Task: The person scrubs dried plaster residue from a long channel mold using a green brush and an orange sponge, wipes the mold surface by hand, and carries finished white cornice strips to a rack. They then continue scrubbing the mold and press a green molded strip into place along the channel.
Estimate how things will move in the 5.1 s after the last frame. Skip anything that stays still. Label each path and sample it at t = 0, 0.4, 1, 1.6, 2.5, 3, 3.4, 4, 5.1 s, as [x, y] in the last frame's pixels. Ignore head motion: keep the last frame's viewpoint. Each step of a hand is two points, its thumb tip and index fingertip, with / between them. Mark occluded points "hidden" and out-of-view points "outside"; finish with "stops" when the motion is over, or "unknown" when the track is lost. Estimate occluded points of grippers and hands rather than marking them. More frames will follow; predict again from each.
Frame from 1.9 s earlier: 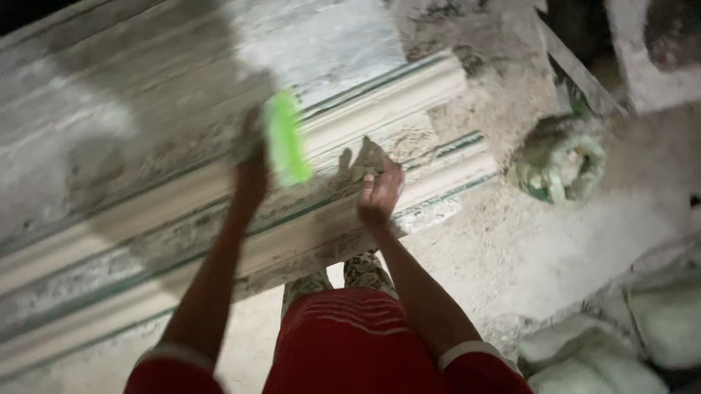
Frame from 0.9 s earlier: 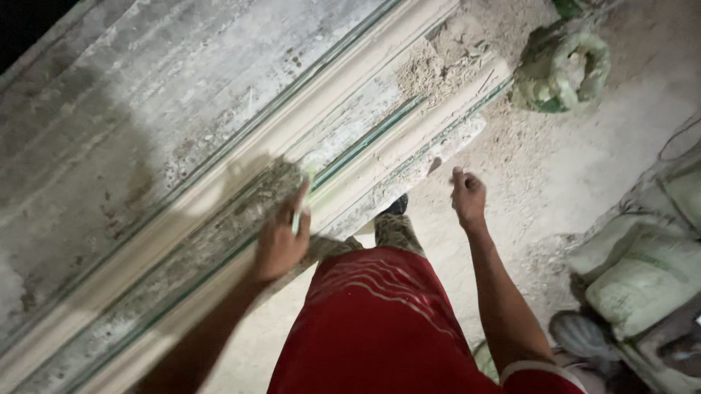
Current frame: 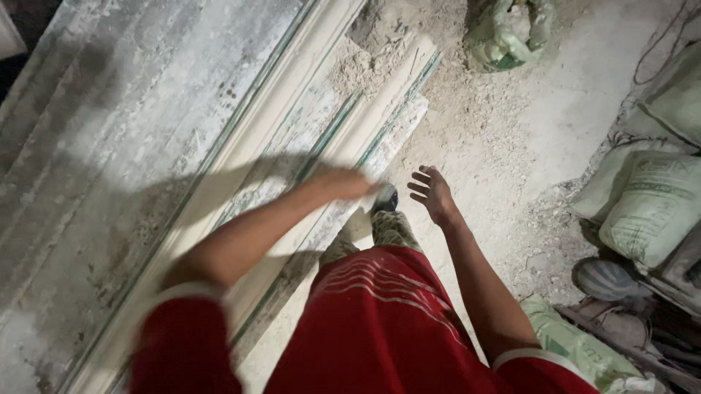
green hand brush: [370, 188] [437, 105] [477, 38] outside [372, 23] outside [214, 244] [324, 53] outside
left hand: [382, 187]/[354, 205] [440, 116]/[441, 112] [468, 70]/[494, 28] [486, 41]/outside [372, 2]/[364, 7] outside [219, 250]/[193, 247] [316, 39]/[279, 18] outside
right hand: [431, 160]/[416, 160] [460, 144]/[447, 142] [454, 103]/[443, 109] [477, 43]/[452, 42] [444, 26]/[457, 12] [446, 27]/[457, 10] [439, 33]/[433, 22] [393, 7]/outside [382, 13]/outside

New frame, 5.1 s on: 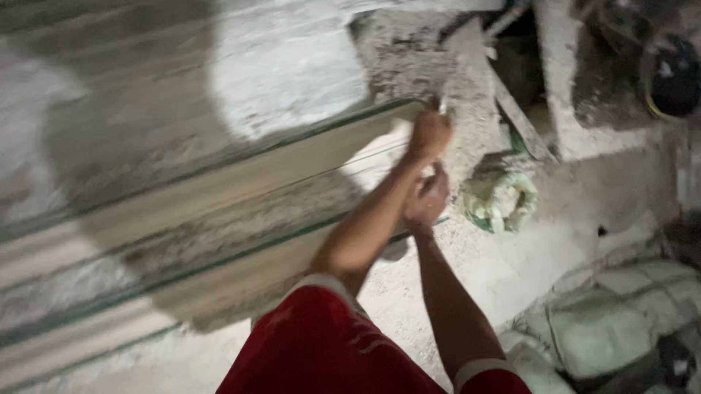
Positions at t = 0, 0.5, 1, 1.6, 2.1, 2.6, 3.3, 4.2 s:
green hand brush: [440, 109] [175, 263] outside outside outside outside outside hidden
left hand: [458, 89]/[442, 101] [161, 275]/[150, 248] outside outside outside outside outside outside
right hand: [418, 165]/[442, 148] [356, 170]/[367, 144] outside outside outside outside outside unknown

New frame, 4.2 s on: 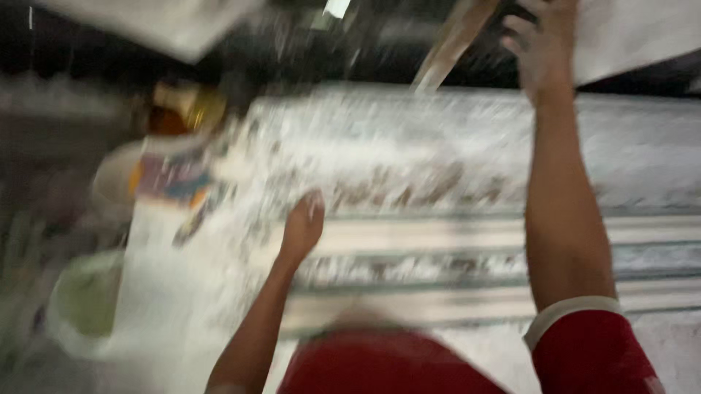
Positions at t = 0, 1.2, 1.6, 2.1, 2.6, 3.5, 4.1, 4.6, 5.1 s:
long green channel mold: [482, 217] [462, 215] [493, 215] [500, 217] [491, 222] [472, 220] [477, 195] [472, 195] [479, 189]
white plaster cornice strip: [482, 233] [463, 228] [490, 226] [498, 226] [496, 211] [489, 210] hidden hidden hidden
left hand: [321, 202]/[317, 189] [283, 220]/[235, 213] [278, 224]/[232, 215] [273, 218]/[240, 210] [400, 224]/[415, 202] [387, 216]/[396, 200] [389, 183]/[391, 176] [389, 181]/[392, 170] [390, 177]/[389, 167]
right hand: [536, 10]/outside [456, 237]/[462, 243] [470, 232]/[463, 252] [461, 226]/[457, 248] [467, 204]/[460, 212] [605, 200]/[603, 203] [580, 156]/[614, 180] [566, 151]/[593, 160] [490, 172]/[500, 166]

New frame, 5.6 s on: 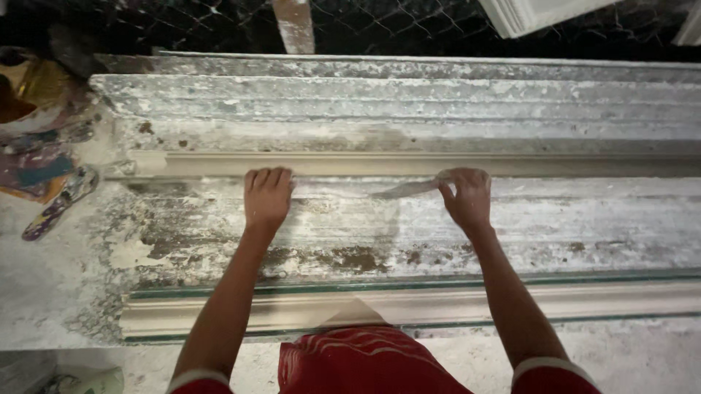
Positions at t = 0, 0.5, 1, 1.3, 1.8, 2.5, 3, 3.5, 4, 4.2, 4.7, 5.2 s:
long green channel mold: [400, 195] [412, 211] [403, 122] [391, 124] [387, 119] [409, 117] stops
white plaster cornice strip: [405, 163] [405, 163] [405, 163] [405, 163] [405, 163] [410, 180] [419, 207] [398, 236] [370, 314] [333, 376] outside outside
left hand: [293, 180]/[288, 169] [281, 222]/[286, 220] [266, 126]/[267, 117] [274, 124]/[272, 110] [283, 111]/[273, 90] [300, 159]/[284, 162] [288, 215]/[281, 216] [206, 253]/[187, 253] [142, 274]/[142, 278] [113, 300]/[108, 303] outside unknown
right hand: [434, 183]/[442, 178] [591, 199]/[601, 203] [596, 106]/[609, 105] [567, 96]/[573, 97] [567, 104]/[578, 102] [526, 161]/[539, 161] [647, 185]/[667, 192] [643, 204]/[674, 204] outside [661, 369]/[691, 371] outside/[451, 386] outside

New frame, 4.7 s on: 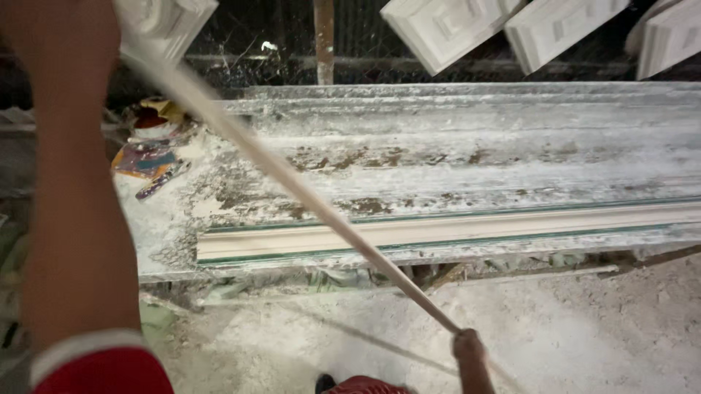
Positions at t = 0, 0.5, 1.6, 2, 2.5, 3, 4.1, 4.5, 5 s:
white plaster cornice strip: [318, 206] [533, 173] outside outside hidden hidden hidden hidden hidden
left hand: [111, 26]/[91, 34] outside [532, 353]/[525, 345] outside outside outside unknown
right hand: [448, 338]/[462, 328] [434, 343]/[428, 323] outside outside unknown

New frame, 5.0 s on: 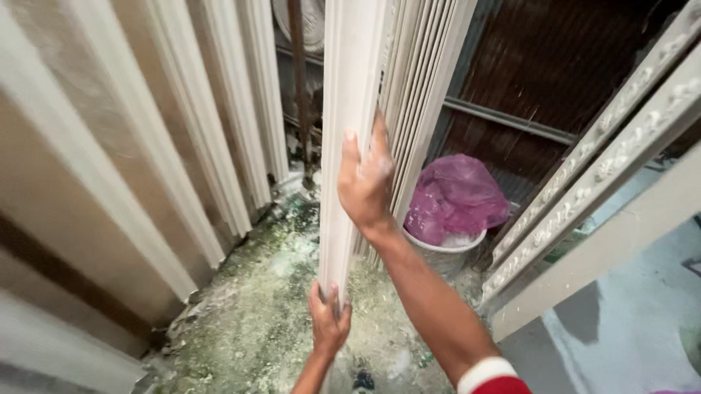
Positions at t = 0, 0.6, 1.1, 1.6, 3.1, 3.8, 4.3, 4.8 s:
white plaster cornice strip: [345, 159] [371, 19] outside outside hidden hidden hidden hidden
left hand: [346, 301]/[333, 280] [365, 180]/[360, 160] [375, 105]/[377, 84] [379, 71]/[390, 50] [424, 212]/[433, 186] outside outside unknown
right hand: [351, 135]/[369, 103] outside outside outside [422, 321]/[432, 324] outside outside unknown

